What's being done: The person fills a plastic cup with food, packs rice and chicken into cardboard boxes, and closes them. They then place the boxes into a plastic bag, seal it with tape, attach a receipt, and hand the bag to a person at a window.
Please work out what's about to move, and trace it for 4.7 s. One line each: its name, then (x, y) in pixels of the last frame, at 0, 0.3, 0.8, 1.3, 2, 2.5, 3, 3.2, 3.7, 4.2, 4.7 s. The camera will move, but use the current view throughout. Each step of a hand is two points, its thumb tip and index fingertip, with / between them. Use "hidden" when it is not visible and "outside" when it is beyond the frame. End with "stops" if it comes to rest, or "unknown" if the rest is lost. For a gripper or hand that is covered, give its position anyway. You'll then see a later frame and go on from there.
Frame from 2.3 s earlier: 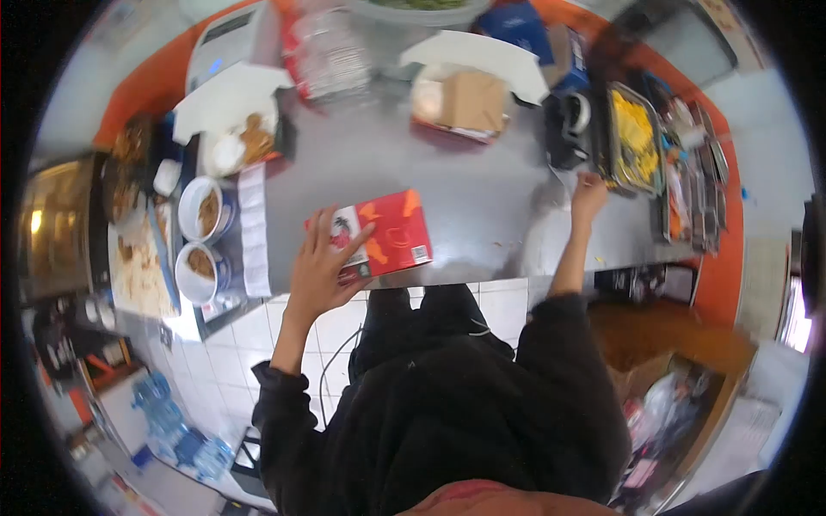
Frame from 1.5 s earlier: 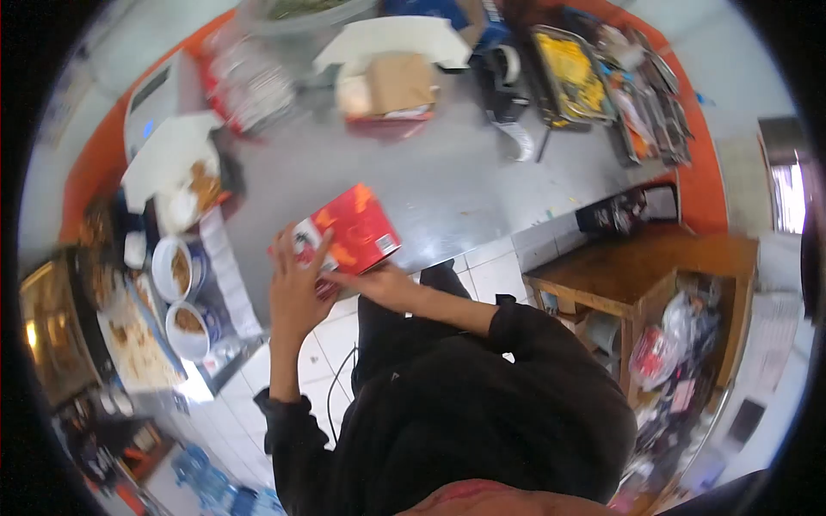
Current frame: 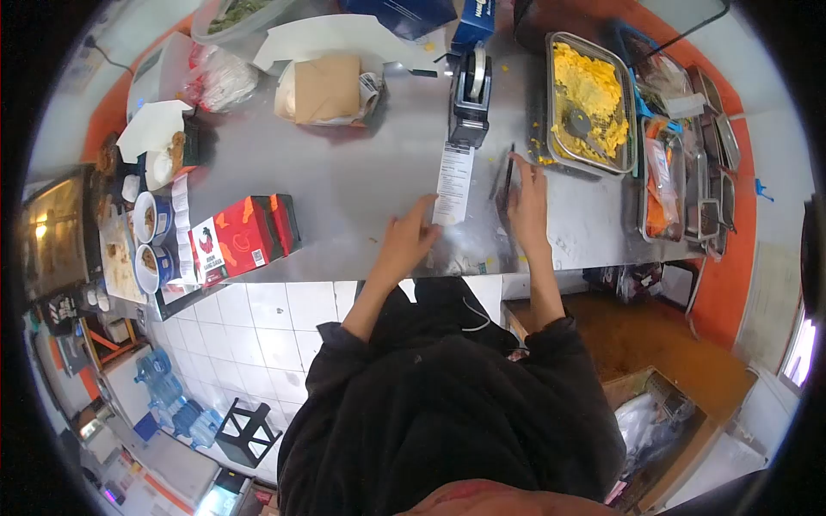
red cardboard food box: (236, 241) (236, 241) (229, 236) (356, 347) (515, 495) (542, 509) (602, 460) stops
red cardboard food box: (285, 224) (285, 224) (269, 231) (253, 238) (592, 487) (583, 463) (581, 455) stops
white paper receipt: (453, 184) (453, 184) (453, 184) (453, 184) (453, 184) (453, 184) (453, 184) (453, 184) (460, 187) (456, 191) (504, 238)
left hand: (435, 229)/(435, 197) (358, 269)/(361, 251) (206, 255)/(208, 233) (251, 274)/(247, 221) outside/(617, 496) (577, 466)/(589, 482) (573, 468)/(590, 462) (509, 358)/(511, 341) (454, 160)/(441, 164) (451, 159)/(441, 159) (505, 249)/(488, 245)
right hand: (516, 175)/(517, 157) (486, 112)/(492, 100) (244, 287)/(208, 237) (322, 391)/(346, 340) (511, 495)/(543, 497) (544, 509)/(563, 515) (617, 447)/(625, 446) (663, 421)/(664, 413) (472, 105)/(472, 116) (474, 133)/(478, 142) (598, 385)/(599, 381)

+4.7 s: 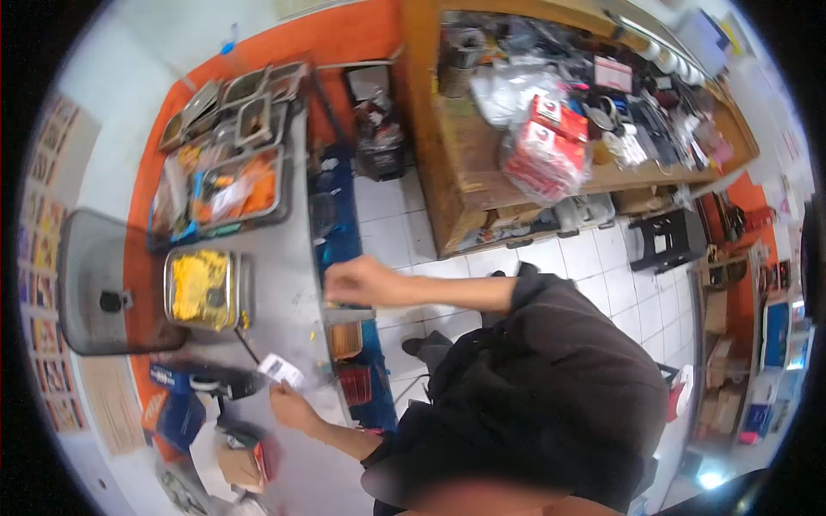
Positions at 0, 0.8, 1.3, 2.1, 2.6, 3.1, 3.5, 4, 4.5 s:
white paper receipt: (280, 372) (576, 126) (570, 124) stops
left hand: (282, 375)/(284, 385) (569, 120)/(562, 106) (559, 119)/(561, 108) (524, 95)/(525, 101) (543, 79)/(538, 74) (537, 69)/(533, 70) (537, 71)/(533, 66) (545, 75)/(555, 62) (545, 80)/(543, 77)
right hand: (332, 296)/(335, 289) (619, 142)/(614, 140) (582, 119)/(581, 101) (557, 106)/(556, 103) (564, 98)/(557, 99) (561, 78)/(558, 80) (552, 72)/(551, 78) (552, 68)/(546, 69) (563, 79)/(560, 80)

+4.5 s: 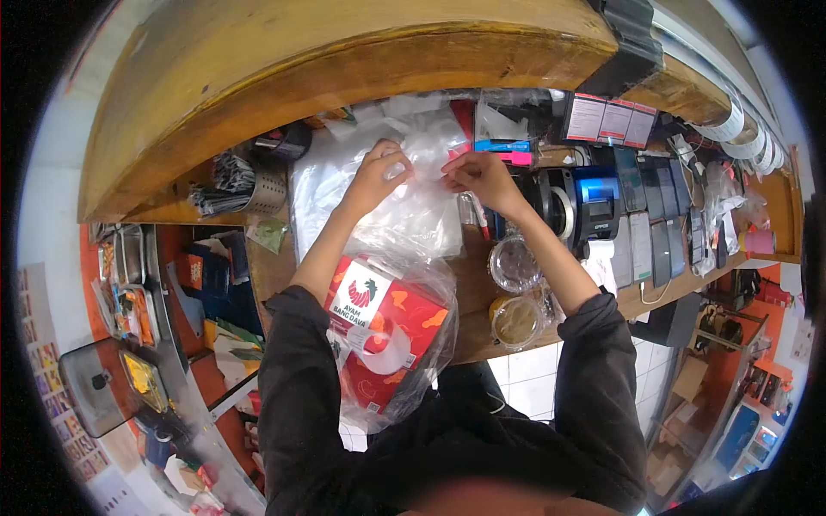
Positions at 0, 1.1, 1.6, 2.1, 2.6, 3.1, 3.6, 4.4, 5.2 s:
thin clear plastic glove: (423, 168) (331, 170) (299, 306) hidden hidden hidden hidden hidden hidden
thin black wrapped utensil: hidden hidden hidden hidden hidden hidden hidden (227, 191) (212, 280)
left hand: (411, 172)/(406, 164) (349, 231)/(350, 213) (262, 295)/(264, 292) (214, 298)/(209, 285) (186, 234)/(179, 224) (212, 230)/(206, 225) (216, 236)/(209, 230) (215, 242)/(211, 238) (208, 254)/(181, 237)
right hand: (453, 167)/(446, 167) (345, 165)/(331, 173) (300, 315)/(296, 307) (298, 293)/(304, 283) (208, 218)/(201, 207) (234, 193)/(233, 192) (206, 191)/(208, 176) (231, 181)/(227, 170) (285, 286)/(249, 280)

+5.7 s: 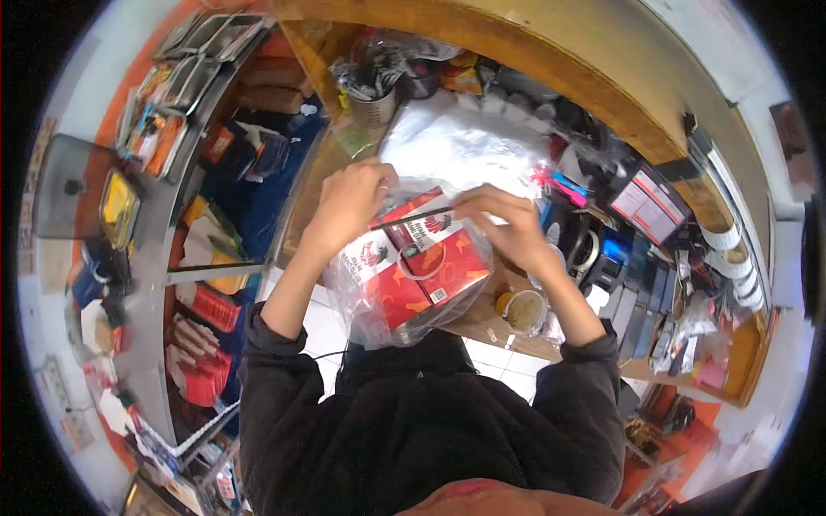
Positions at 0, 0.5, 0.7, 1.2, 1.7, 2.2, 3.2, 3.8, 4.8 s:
red cardboard food box: (439, 245) (439, 245) (439, 245) (439, 245) (439, 245) (439, 245) (431, 238) (385, 305) (403, 256)
red cardboard food box: (385, 277) (385, 277) (385, 277) (385, 277) (385, 277) (385, 277) (370, 279) (301, 338) (334, 258)
white paper receipt: (421, 262) (421, 262) (421, 262) (421, 262) (437, 262) (416, 265) (391, 286) (314, 357) (365, 261)
clear plastic carrier bag: (407, 264) (406, 273) (410, 269) (410, 276) (409, 262) (412, 286) (388, 301) (326, 320) (363, 251)
thin black wrapped utensil: (413, 217) (381, 204) (387, 208) hidden hidden hidden hidden hidden hidden
left hand: (386, 184)/(386, 179) (373, 192)/(376, 176) (347, 219)/(351, 203) (337, 249)/(339, 221) (423, 281)/(430, 272) (396, 298)/(403, 278) (377, 380)/(388, 373) (106, 253)/(168, 187) (306, 225)/(306, 218)
right hand: (469, 215)/(459, 208) (376, 193)/(369, 186) (406, 179)/(406, 174) (379, 215)/(378, 202) (481, 217)/(484, 192) (526, 276)/(536, 261) (432, 313)/(431, 281) (468, 245)/(421, 190) (384, 239)/(386, 217)

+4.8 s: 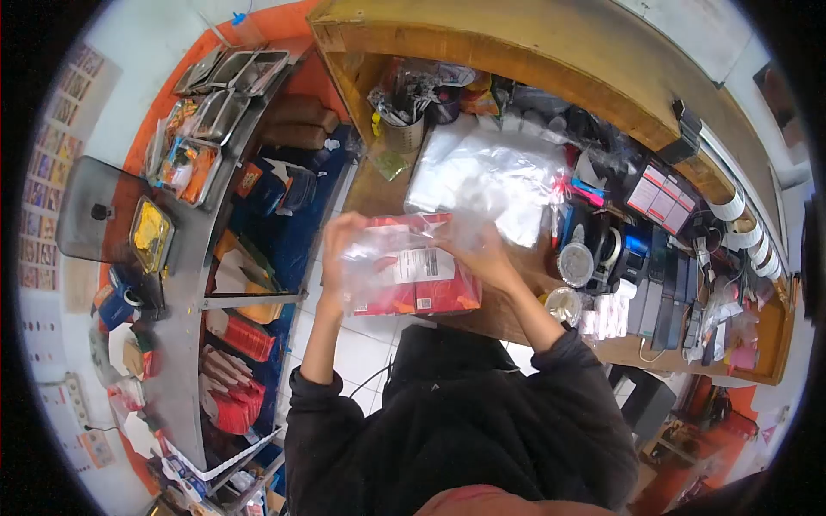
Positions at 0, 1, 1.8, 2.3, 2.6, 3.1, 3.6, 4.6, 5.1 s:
red cardboard food box: (447, 264) (452, 280) (469, 265) (464, 264) (463, 264) (472, 270) (482, 274) (485, 268) (492, 269)
red cardboard food box: (385, 267) (388, 266) (423, 302) hidden hidden hidden hidden hidden (464, 319)
clear plastic carrier bag: (413, 258) (425, 263) (429, 273) (429, 267) (429, 258) (427, 268) (447, 264) (440, 257) (458, 271)
left hand: (360, 236)/(358, 229) (402, 272)/(408, 264) (455, 271)/(469, 243) (467, 266)/(460, 246) (477, 251)/(468, 236) (470, 253)/(464, 245) (483, 249)/(487, 249) (497, 254)/(488, 251) (488, 266)/(476, 247)
right hand: (437, 239)/(437, 219) (460, 266)/(462, 221) (414, 268)/(395, 248) (591, 172)/(594, 166) (586, 169)/(587, 162) (630, 181)/(631, 177) (521, 265)/(530, 260) (444, 284)/(434, 283) (470, 302)/(461, 300)

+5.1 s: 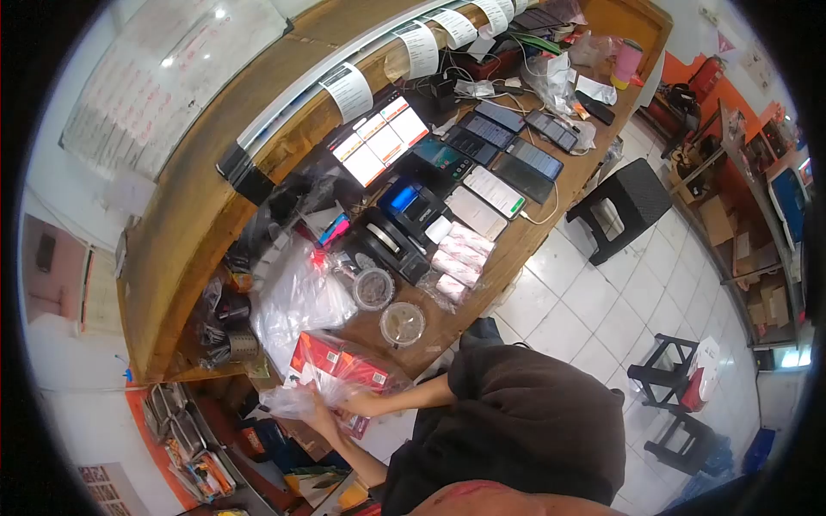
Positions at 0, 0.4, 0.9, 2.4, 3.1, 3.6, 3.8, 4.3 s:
red cardboard food box: (338, 364) (336, 366) (313, 365) (297, 375) (304, 369) (321, 363) (319, 370) (320, 373)
red cardboard food box: (346, 415) (342, 417) (347, 410) (342, 411) (348, 412) (366, 386) stops
clear plastic carrier bag: (333, 384) (331, 387) (326, 389) (318, 400) (327, 393) (340, 385) stops
white order ticket: (456, 27) (456, 27) (456, 27) (456, 27) (456, 27) (456, 27) (456, 27) outside
left hand: (312, 382)/(301, 377) (319, 386)/(315, 390) (311, 382)/(298, 386) (311, 390)/(312, 388) (333, 390)/(322, 383) (335, 392)/(314, 388) (339, 400)/(318, 407) (333, 398)/(312, 407)
right hand: (335, 404)/(334, 407) (347, 414)/(343, 409) (331, 398)/(331, 392) (323, 386)/(322, 384) (309, 377)/(308, 372) (307, 270)/(305, 266) (425, 110)/(423, 104) outside

